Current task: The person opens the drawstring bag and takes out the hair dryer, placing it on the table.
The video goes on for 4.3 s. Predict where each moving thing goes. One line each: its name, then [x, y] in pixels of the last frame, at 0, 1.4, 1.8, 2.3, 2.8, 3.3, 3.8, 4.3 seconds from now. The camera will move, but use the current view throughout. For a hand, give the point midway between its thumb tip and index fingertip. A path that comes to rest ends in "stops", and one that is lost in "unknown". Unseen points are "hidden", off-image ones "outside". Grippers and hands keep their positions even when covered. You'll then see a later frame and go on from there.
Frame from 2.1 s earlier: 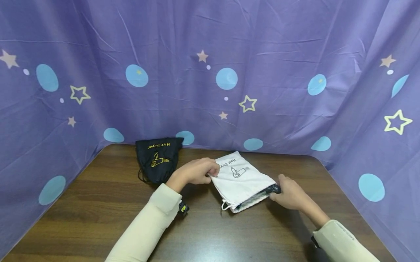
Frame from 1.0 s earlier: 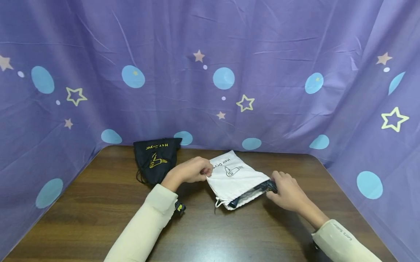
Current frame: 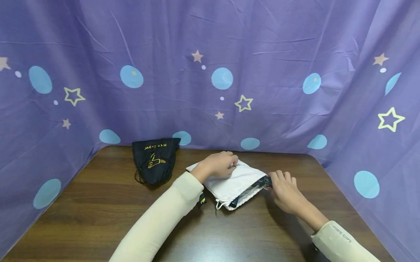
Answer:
white drawstring bag: [232, 180] [231, 181] [230, 181] [227, 181] [227, 182] [224, 183] [222, 184] [220, 184]
left hand: [229, 167] [236, 162] [234, 159] [226, 157] [235, 162] [229, 162] [227, 163] [226, 164]
right hand: [264, 182] [264, 181] [267, 182] [279, 184] stops

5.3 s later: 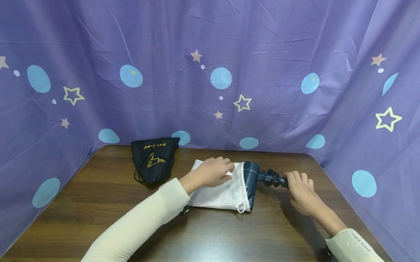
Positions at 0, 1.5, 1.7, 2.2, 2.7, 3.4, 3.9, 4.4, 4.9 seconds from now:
dark blue hair dryer: [255, 177] [260, 178] [265, 175] [274, 168] [282, 160] [295, 153] [296, 155] [302, 158] [302, 159]
left hand: [227, 176] [209, 204] [207, 204] [204, 204] stops
right hand: [281, 182] [287, 184] [292, 183] [299, 179] [303, 174] [310, 172] [312, 173] [313, 175] [311, 179]

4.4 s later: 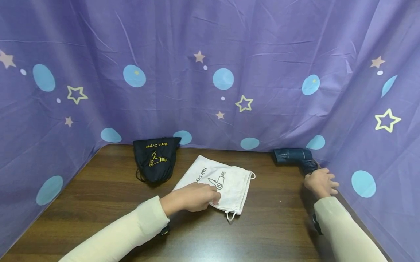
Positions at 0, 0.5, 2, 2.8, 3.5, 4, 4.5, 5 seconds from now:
white drawstring bag: [216, 182] [216, 182] [216, 182] [216, 182] [213, 182] [214, 182] [220, 182] [224, 183]
left hand: [205, 204] [205, 204] [205, 201] [205, 200] [202, 203] [201, 201] [198, 194] [198, 193]
right hand: [314, 175] [311, 179] [284, 168] [246, 166] [234, 174] [235, 177] [239, 178] [244, 178]

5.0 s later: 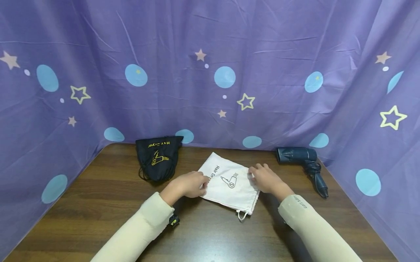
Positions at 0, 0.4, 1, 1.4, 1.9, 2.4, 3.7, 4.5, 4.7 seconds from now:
white drawstring bag: [226, 181] [231, 181] [242, 180] [250, 180] [256, 180] [259, 180] [268, 177] stops
left hand: [200, 191] [204, 190] [218, 188] [225, 187] [232, 184] [235, 183] [233, 177] [194, 165] [186, 163]
right hand: [246, 177] [250, 176] [262, 177] [269, 177] [275, 177] [278, 176] [287, 176] stops

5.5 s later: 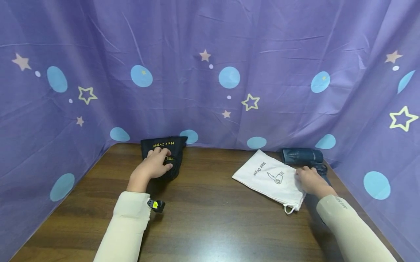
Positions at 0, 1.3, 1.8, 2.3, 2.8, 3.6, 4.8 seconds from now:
black drawstring bag: [163, 157] [162, 157] [163, 157] [163, 157] [167, 158] [175, 160] [189, 164]
left hand: [167, 160] [165, 163] [165, 164] [167, 165] [172, 166] [182, 168] [195, 174]

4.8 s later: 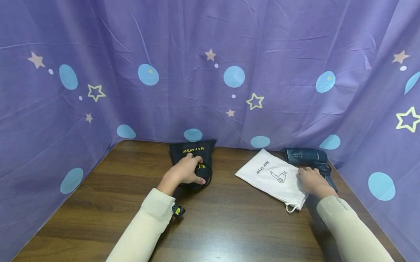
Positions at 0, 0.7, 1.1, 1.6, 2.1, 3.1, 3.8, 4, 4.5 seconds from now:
black drawstring bag: [193, 162] [194, 162] [198, 164] [203, 165] [209, 169] [214, 172] stops
left hand: [199, 172] [201, 172] [206, 174] [211, 176] [217, 180] [225, 182] [225, 182] unknown
right hand: [296, 177] [293, 177] [294, 177] [294, 177] [294, 177] [294, 177] [290, 176] [281, 174] [258, 170]

